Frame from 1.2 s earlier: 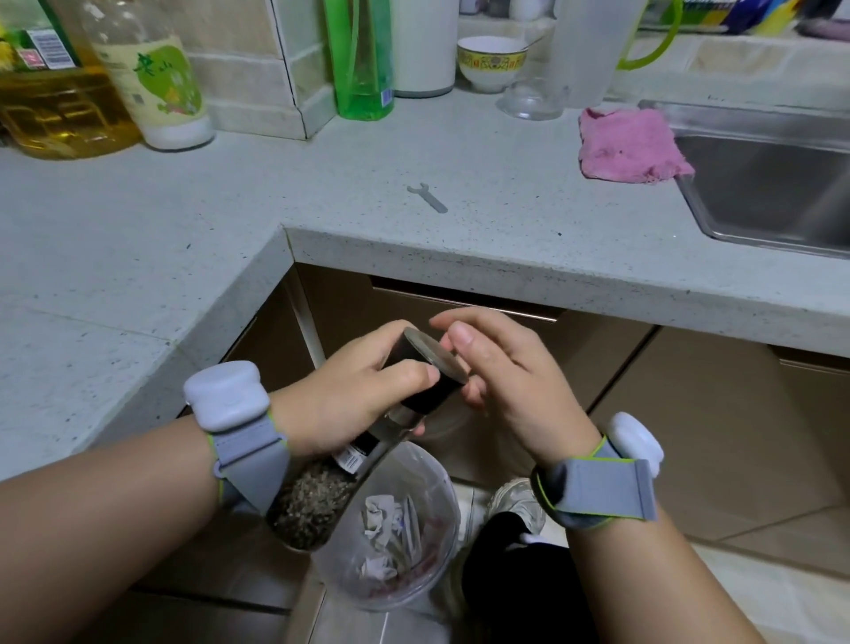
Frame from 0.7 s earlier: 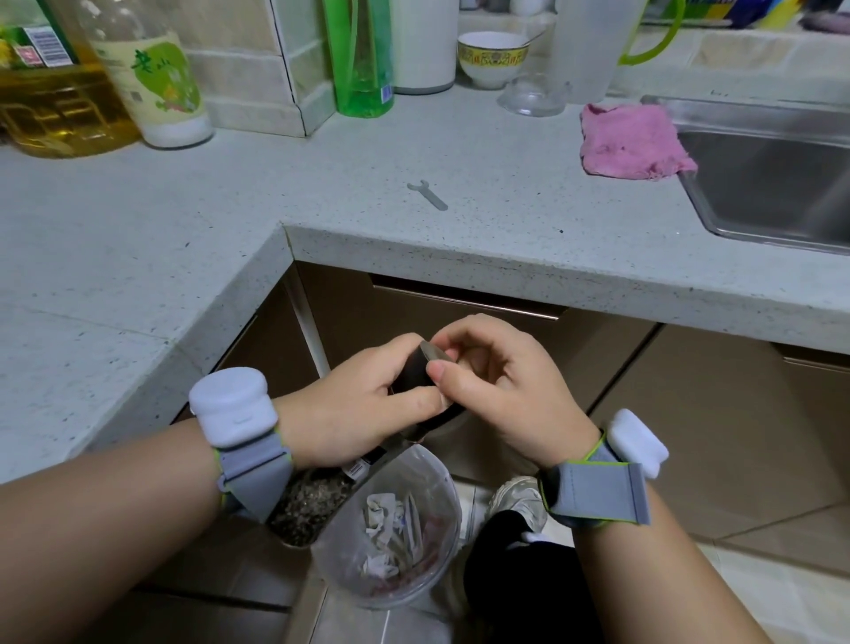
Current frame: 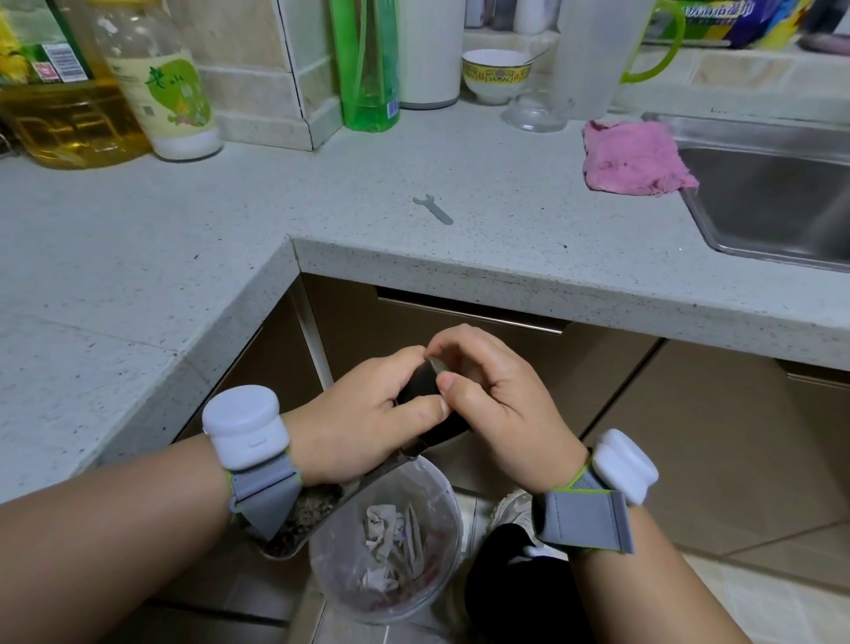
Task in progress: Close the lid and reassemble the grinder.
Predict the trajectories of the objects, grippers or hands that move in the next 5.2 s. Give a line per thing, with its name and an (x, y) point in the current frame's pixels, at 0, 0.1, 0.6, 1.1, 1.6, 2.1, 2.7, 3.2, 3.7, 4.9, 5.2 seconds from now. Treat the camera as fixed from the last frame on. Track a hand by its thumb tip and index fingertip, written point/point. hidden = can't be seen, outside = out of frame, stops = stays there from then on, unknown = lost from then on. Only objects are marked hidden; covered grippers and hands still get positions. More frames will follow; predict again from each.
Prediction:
clear round grinder lid: (440, 370) (441, 370) (512, 357) (490, 382) (505, 388) (492, 399) (471, 375) (442, 406) (429, 426) (393, 327) (393, 319)
left hand: (456, 400)/(449, 382) (457, 398)/(451, 383) (471, 437)/(455, 360) (436, 393)/(419, 308) (435, 367)/(406, 294) (434, 376)/(410, 297) (438, 472)/(395, 469) (416, 480)/(366, 492) (418, 472)/(374, 467) (419, 377)/(416, 333) (435, 370)/(427, 317)
right hand: (440, 374)/(425, 359) (445, 372)/(426, 360) (528, 315)/(483, 322) (496, 375)/(464, 331) (493, 388)/(468, 329) (497, 377)/(461, 330) (478, 341)/(453, 347) (443, 385)/(418, 404) (422, 395)/(406, 418) (366, 336)/(373, 288) (359, 337)/(372, 294)

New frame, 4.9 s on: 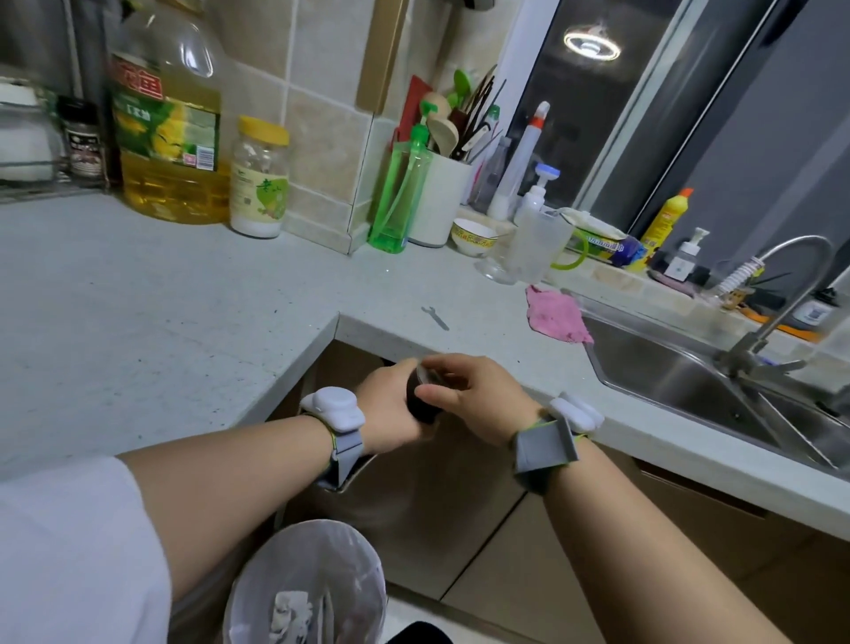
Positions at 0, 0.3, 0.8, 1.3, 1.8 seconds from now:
clear round grinder lid: (430, 385) (438, 378) (347, 180) (329, 142) (358, 154)
left hand: (439, 420)/(439, 392) (451, 417)/(447, 384) (401, 198)/(353, 182) (256, 263)/(230, 251) (256, 275)/(237, 272)
right hand: (417, 386)/(418, 359) (420, 385)/(423, 362) (344, 321)/(352, 276) (300, 227)/(323, 208) (326, 231)/(350, 220)

